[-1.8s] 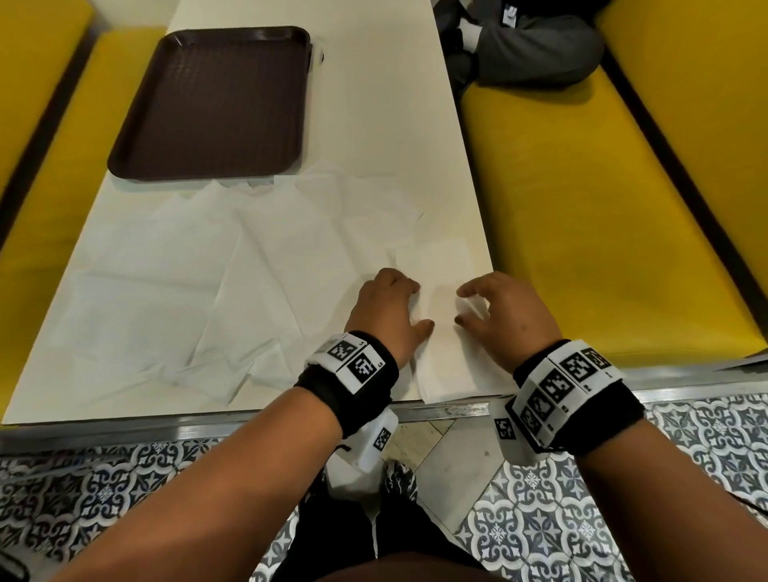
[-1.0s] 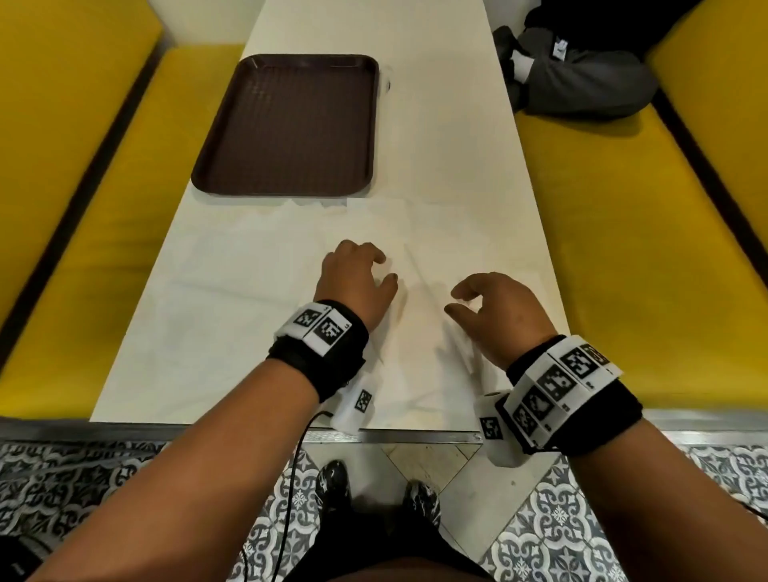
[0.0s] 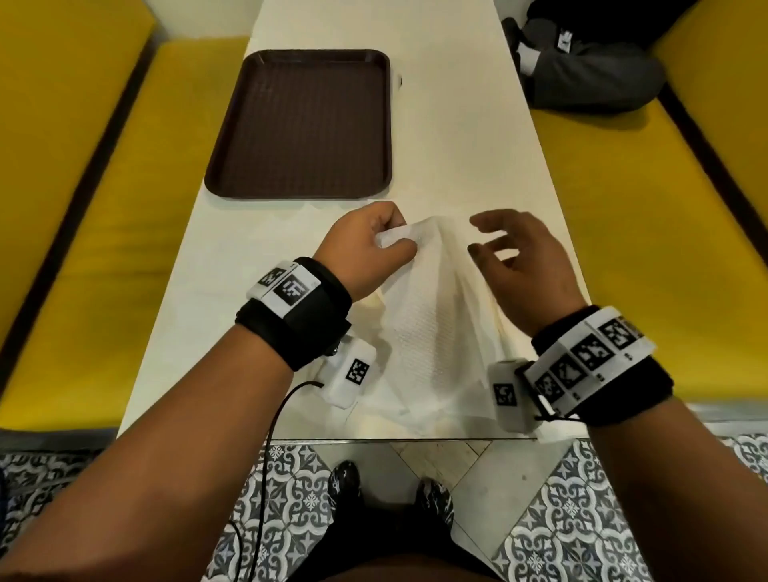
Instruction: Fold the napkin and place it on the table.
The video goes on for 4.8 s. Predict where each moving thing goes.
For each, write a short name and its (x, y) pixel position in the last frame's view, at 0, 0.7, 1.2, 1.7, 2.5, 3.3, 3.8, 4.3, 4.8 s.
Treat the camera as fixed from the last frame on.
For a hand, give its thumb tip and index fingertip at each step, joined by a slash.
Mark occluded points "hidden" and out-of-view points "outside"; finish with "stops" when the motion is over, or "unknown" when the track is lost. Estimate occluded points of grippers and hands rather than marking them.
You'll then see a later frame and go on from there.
white paper napkin: (426, 314) (385, 284) (410, 277) (526, 343) (561, 365) (548, 341) stops
left hand: (409, 241)/(397, 245) (367, 202)/(353, 209) (366, 214)/(335, 177) (490, 276)/(462, 251) (519, 316)/(517, 297) (523, 326)/(506, 295) (516, 326)/(497, 300) (358, 291)/(354, 283) (342, 304)/(340, 294)
right hand: (472, 242)/(473, 218) (407, 248)/(404, 248) (429, 256)/(428, 262) (549, 287)/(548, 286) (591, 346)/(595, 349) (568, 348)/(572, 325) (545, 341)/(553, 326) (401, 335)/(412, 321) (404, 336)/(409, 340)

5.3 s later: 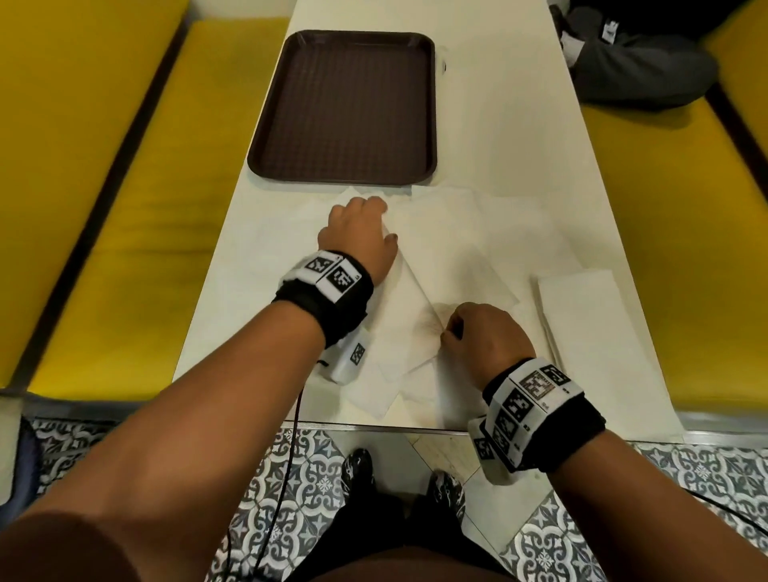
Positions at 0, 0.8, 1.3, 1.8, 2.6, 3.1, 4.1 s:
white paper napkin: (396, 306) (400, 278) (473, 232) (583, 300) (607, 359) (605, 340) (605, 340)
left hand: (392, 229)/(382, 208) (399, 204)/(405, 195) (411, 193)/(395, 181) (536, 296)/(526, 261) (582, 361)/(571, 326) (579, 358)/(560, 317) (459, 290)/(443, 275)
right hand: (450, 326)/(452, 333) (426, 272)/(445, 260) (502, 236)/(504, 252) (604, 286)/(609, 286) (632, 345)/(640, 354) (629, 344)/(643, 331) (491, 315)/(496, 305)

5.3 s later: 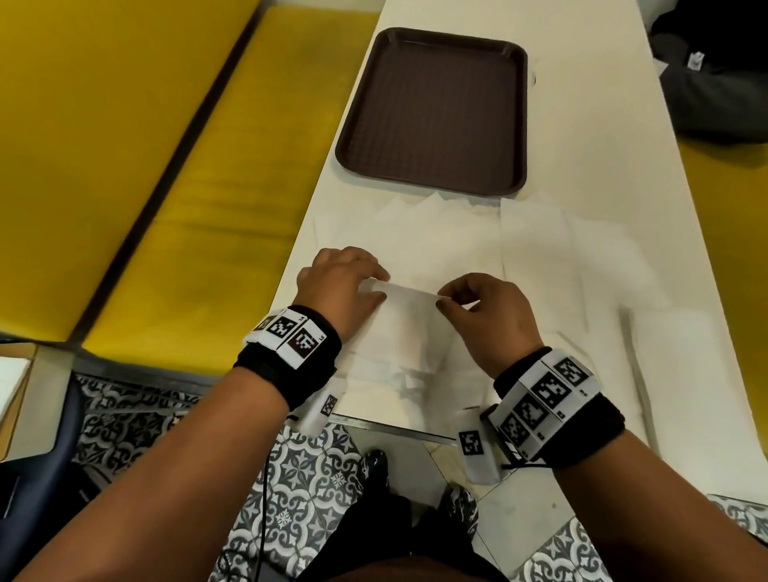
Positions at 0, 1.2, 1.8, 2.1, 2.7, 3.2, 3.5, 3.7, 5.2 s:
white paper napkin: (390, 330) (595, 303) (671, 393) (676, 400) (665, 394) (648, 385) (648, 385) hidden hidden
left hand: (384, 286)/(388, 275) (575, 264)/(524, 211) (657, 375)/(643, 355) (664, 387)/(658, 373) (661, 389)/(655, 364) (666, 389)/(644, 354) (590, 313)/(570, 304) (530, 279)/(498, 262) (495, 247)/(468, 219)
right hand: (440, 297)/(439, 299) (643, 298)/(635, 308) (731, 382)/(735, 386) (743, 398)/(747, 406) (730, 395)/(739, 399) (686, 404)/(687, 386) (680, 352)/(683, 341) (614, 329)/(616, 320) (614, 273)/(604, 259)

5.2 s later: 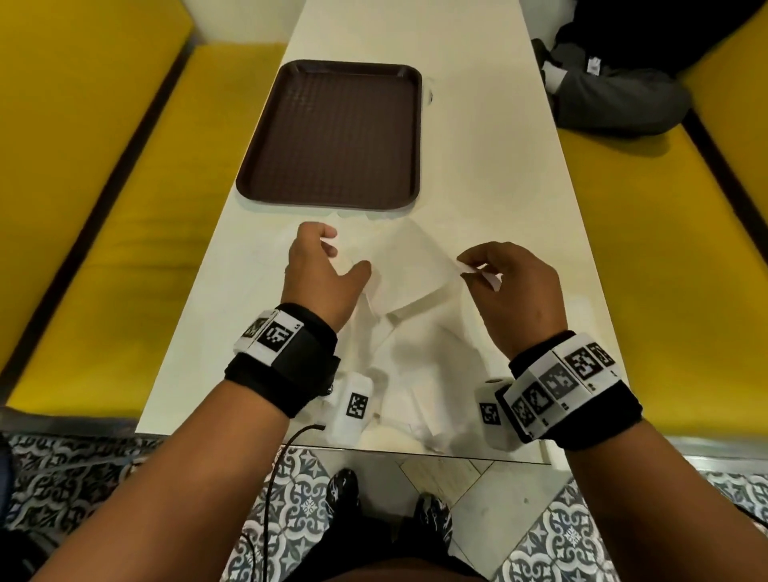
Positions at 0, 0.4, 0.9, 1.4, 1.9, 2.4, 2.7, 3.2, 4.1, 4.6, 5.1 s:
white paper napkin: (408, 266) (422, 300) (461, 263) (539, 323) (576, 385) (575, 386) (564, 371) stops
white paper napkin: (315, 301) (315, 301) (315, 301) (315, 301) (315, 301) (315, 301) (315, 301) (315, 301) (330, 308) (329, 299) (352, 267)
left hand: (366, 259)/(339, 237) (416, 262)/(428, 240) (437, 211)/(432, 218) (516, 308)/(495, 286) (544, 373)/(542, 369) (548, 384)/(545, 374) (550, 383)/(535, 365) (423, 310)/(416, 312) (295, 255)/(284, 235) (294, 229)/(292, 216) (331, 201)/(334, 169)
right hand: (472, 272)/(461, 260) (461, 264)/(445, 255) (556, 220)/(505, 244) (568, 313)/(558, 314) (602, 374)/(603, 388) (596, 374)/(607, 385) (594, 374)/(608, 347) (527, 340)/(534, 333) (391, 309)/(401, 302) (398, 307)/(406, 304) (376, 263)/(382, 273)

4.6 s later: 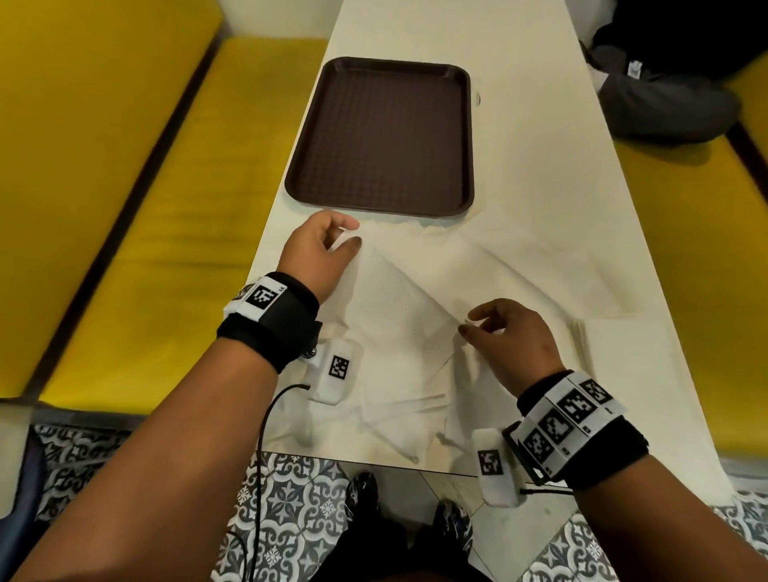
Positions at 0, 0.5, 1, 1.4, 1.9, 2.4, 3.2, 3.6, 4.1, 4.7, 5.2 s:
white paper napkin: (386, 310) (430, 283) (556, 325) (633, 398) (655, 418) (639, 418) (639, 418) hidden hidden hidden hidden
white paper napkin: (498, 282) (498, 282) (498, 282) (498, 282) (498, 282) (498, 282) (498, 282) (498, 282) (498, 282) (483, 272) (508, 260)
left hand: (357, 237)/(356, 224) (422, 214)/(428, 180) (520, 305)/(500, 268) (605, 366)/(579, 326) (627, 388)/(614, 378) (626, 404)/(608, 367) (540, 322)/(524, 310) (457, 255)/(444, 250) (452, 237)/(444, 220) (459, 227)/(454, 218) (502, 203)/(497, 205)
right hand: (463, 322)/(470, 318) (453, 278)/(459, 289) (589, 320)/(584, 326) (671, 380)/(672, 381) (689, 397)/(693, 404) (676, 387)/(682, 372) (605, 351)/(609, 337) (545, 297)/(545, 286) (532, 289)/(536, 284) (532, 266)/(532, 269) (535, 250)/(544, 236)

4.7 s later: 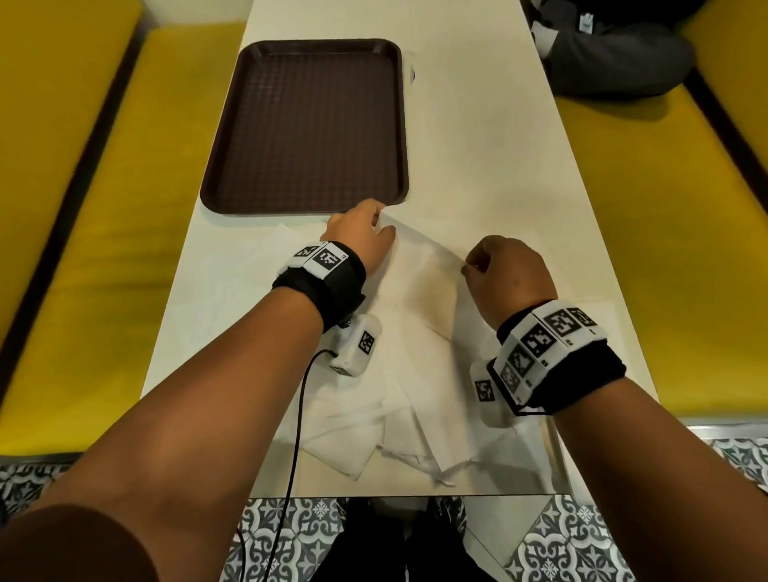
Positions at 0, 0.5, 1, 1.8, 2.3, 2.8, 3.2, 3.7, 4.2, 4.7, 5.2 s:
white paper napkin: (420, 270) (429, 262) (535, 277) (609, 414) (596, 400) (587, 377) (587, 377) (587, 377) (587, 377) (587, 377) hidden
white paper napkin: (281, 347) (281, 347) (281, 347) (281, 347) (281, 347) (281, 347) (281, 347) (305, 349) (301, 350) (296, 329) (309, 332)
left hand: (391, 223)/(387, 214) (416, 199)/(409, 202) (489, 253)/(445, 217) (578, 393)/(573, 381) (572, 392)/(560, 359) (561, 382)/(547, 351) (435, 315)/(424, 302) (262, 295)/(274, 289) (308, 300)/(314, 282) (288, 283)/(283, 285) (279, 280)/(284, 278)
right hand: (469, 260)/(470, 262) (460, 246)/(472, 229) (577, 249)/(584, 257) (638, 394)/(652, 401) (627, 382)/(637, 387) (607, 388)/(618, 376) (498, 351)/(507, 344) (359, 333)/(366, 317) (347, 309)/(350, 310) (345, 265)/(339, 268) (380, 285)/(385, 258)

